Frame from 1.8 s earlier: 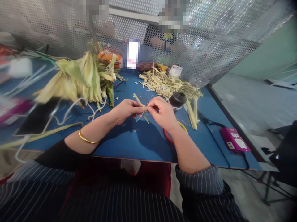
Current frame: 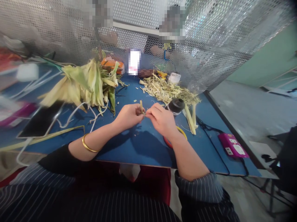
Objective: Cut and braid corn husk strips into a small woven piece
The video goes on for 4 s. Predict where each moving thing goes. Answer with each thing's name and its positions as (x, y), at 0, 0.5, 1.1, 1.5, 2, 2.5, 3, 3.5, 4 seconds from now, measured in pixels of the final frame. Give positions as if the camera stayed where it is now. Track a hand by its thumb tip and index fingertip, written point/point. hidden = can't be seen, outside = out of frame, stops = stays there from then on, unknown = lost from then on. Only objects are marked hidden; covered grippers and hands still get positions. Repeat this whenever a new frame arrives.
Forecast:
small braided corn husk piece: (143, 111) (149, 125) (141, 106) (140, 108) (147, 126) (142, 109) (141, 110) (149, 123) (141, 109)
left hand: (143, 116)/(144, 113) (151, 131)/(148, 121) (143, 108)/(143, 107) (142, 111)/(142, 110) (150, 130)/(149, 126) (145, 110)/(145, 108) (144, 114)/(143, 115) (151, 128)/(149, 123) (144, 110)/(144, 108)
right hand: (148, 114)/(147, 116) (149, 119)/(151, 120) (150, 112)/(149, 117) (145, 117)/(144, 121) (152, 111)/(156, 116) (148, 116)/(150, 120) (145, 118)/(146, 122) (150, 112)/(152, 116) (149, 111)/(149, 116)

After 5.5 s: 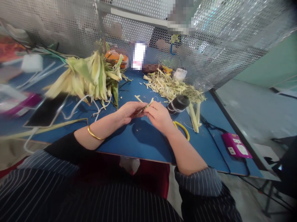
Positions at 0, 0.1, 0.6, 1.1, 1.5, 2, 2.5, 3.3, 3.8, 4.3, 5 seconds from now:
small braided corn husk piece: (145, 107) (146, 107) (148, 117) (147, 118) (143, 118) (141, 119) (141, 120) (143, 120) (144, 119) (144, 119) (144, 117)
left hand: (147, 105)/(147, 106) (148, 107)/(148, 107) (151, 112)/(149, 111) unknown
right hand: (147, 112)/(145, 116) (148, 110)/(147, 114) (150, 107)/(152, 109) (147, 108)/(149, 110) (145, 114)/(148, 108) (143, 117)/(147, 111) (144, 116)/(147, 110) (147, 107)/(148, 109) (149, 111)/(150, 113) (146, 113)/(149, 116) (149, 111)/(147, 105)

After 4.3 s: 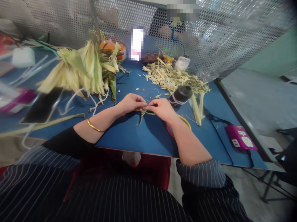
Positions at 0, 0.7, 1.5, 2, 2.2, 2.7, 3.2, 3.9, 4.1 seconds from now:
small braided corn husk piece: (143, 112) (144, 110) (141, 110) (145, 106) (146, 105) (140, 102) (145, 105) (142, 110) (143, 110)
left hand: (148, 105)/(147, 106) (147, 106)/(145, 104) (144, 102)/(143, 104) (145, 100)/(146, 101) (145, 100)/(145, 101) (136, 96)/(136, 98) (145, 95)/(142, 97) (145, 102)/(142, 104) (144, 102)/(142, 105)
right hand: (145, 106)/(149, 109) (148, 104)/(146, 98) (145, 107)/(145, 100) (147, 103)/(145, 102) (148, 101)/(148, 103) (151, 102)/(152, 105) (150, 98)/(152, 103) (146, 104)/(149, 108) (146, 105)/(148, 108)

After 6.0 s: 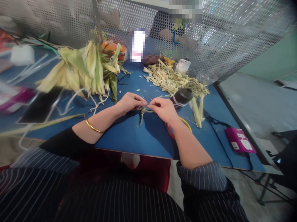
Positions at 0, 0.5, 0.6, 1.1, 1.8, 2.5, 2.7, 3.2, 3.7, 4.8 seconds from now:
right hand: (148, 107)/(150, 109) (148, 106)/(145, 102) (148, 108)/(144, 104) (147, 109)/(144, 103) (147, 107)/(145, 104) (147, 107)/(145, 106) (146, 107)/(144, 106) (146, 107)/(147, 108) (147, 107)/(147, 107) (149, 104)/(148, 105)

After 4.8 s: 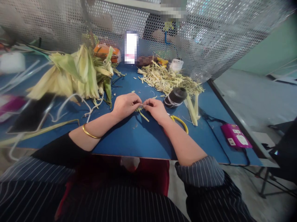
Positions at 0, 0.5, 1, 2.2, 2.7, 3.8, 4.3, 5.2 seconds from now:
small braided corn husk piece: (139, 110) (139, 111) (138, 108) (138, 111) (139, 109) (140, 105) (133, 102) (128, 93)
scissors with red and yellow handles: (174, 120) (174, 120) (174, 120) (174, 120) (174, 120) (174, 120) (168, 118) (148, 101)
left hand: (140, 104)/(141, 106) (140, 103)/(140, 105) (136, 100)/(137, 103) (141, 103)/(139, 106) (141, 100)/(139, 103) (143, 105)/(142, 108) (137, 102)/(134, 105) (131, 91)/(128, 94)
right hand: (143, 106)/(143, 107) (146, 102)/(145, 101) (146, 108)/(146, 110) (142, 104)/(146, 110) (140, 105)/(139, 105) (152, 94)/(152, 98) (169, 120)/(172, 118) (145, 106)/(147, 99)

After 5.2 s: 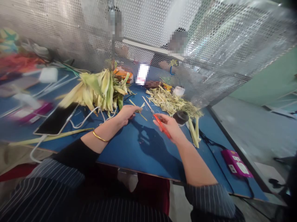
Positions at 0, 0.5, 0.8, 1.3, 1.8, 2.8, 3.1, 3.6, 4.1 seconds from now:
small braided corn husk piece: (139, 110) (139, 107) (141, 110) (141, 111) (140, 113) (141, 103) (139, 104) (141, 106) (141, 106)
scissors with red and yellow handles: (157, 120) (157, 126) (156, 126) (155, 127) (155, 126) (159, 123) (157, 124) stops
left hand: (142, 109)/(140, 111) (142, 107)/(140, 109) (143, 111)/(143, 113) (144, 111)/(143, 113) (145, 111)/(143, 113) (143, 106)/(140, 102) (144, 106)/(141, 102) (145, 108)/(142, 104) (146, 109)/(142, 105)
right hand: (155, 123)/(155, 117) (153, 132)/(155, 123) (152, 131)/(154, 124) (152, 130)/(153, 125) (153, 127)/(154, 124) (160, 125)/(155, 122) (159, 126)/(153, 124) (158, 125)/(153, 125) (157, 125)/(153, 127)

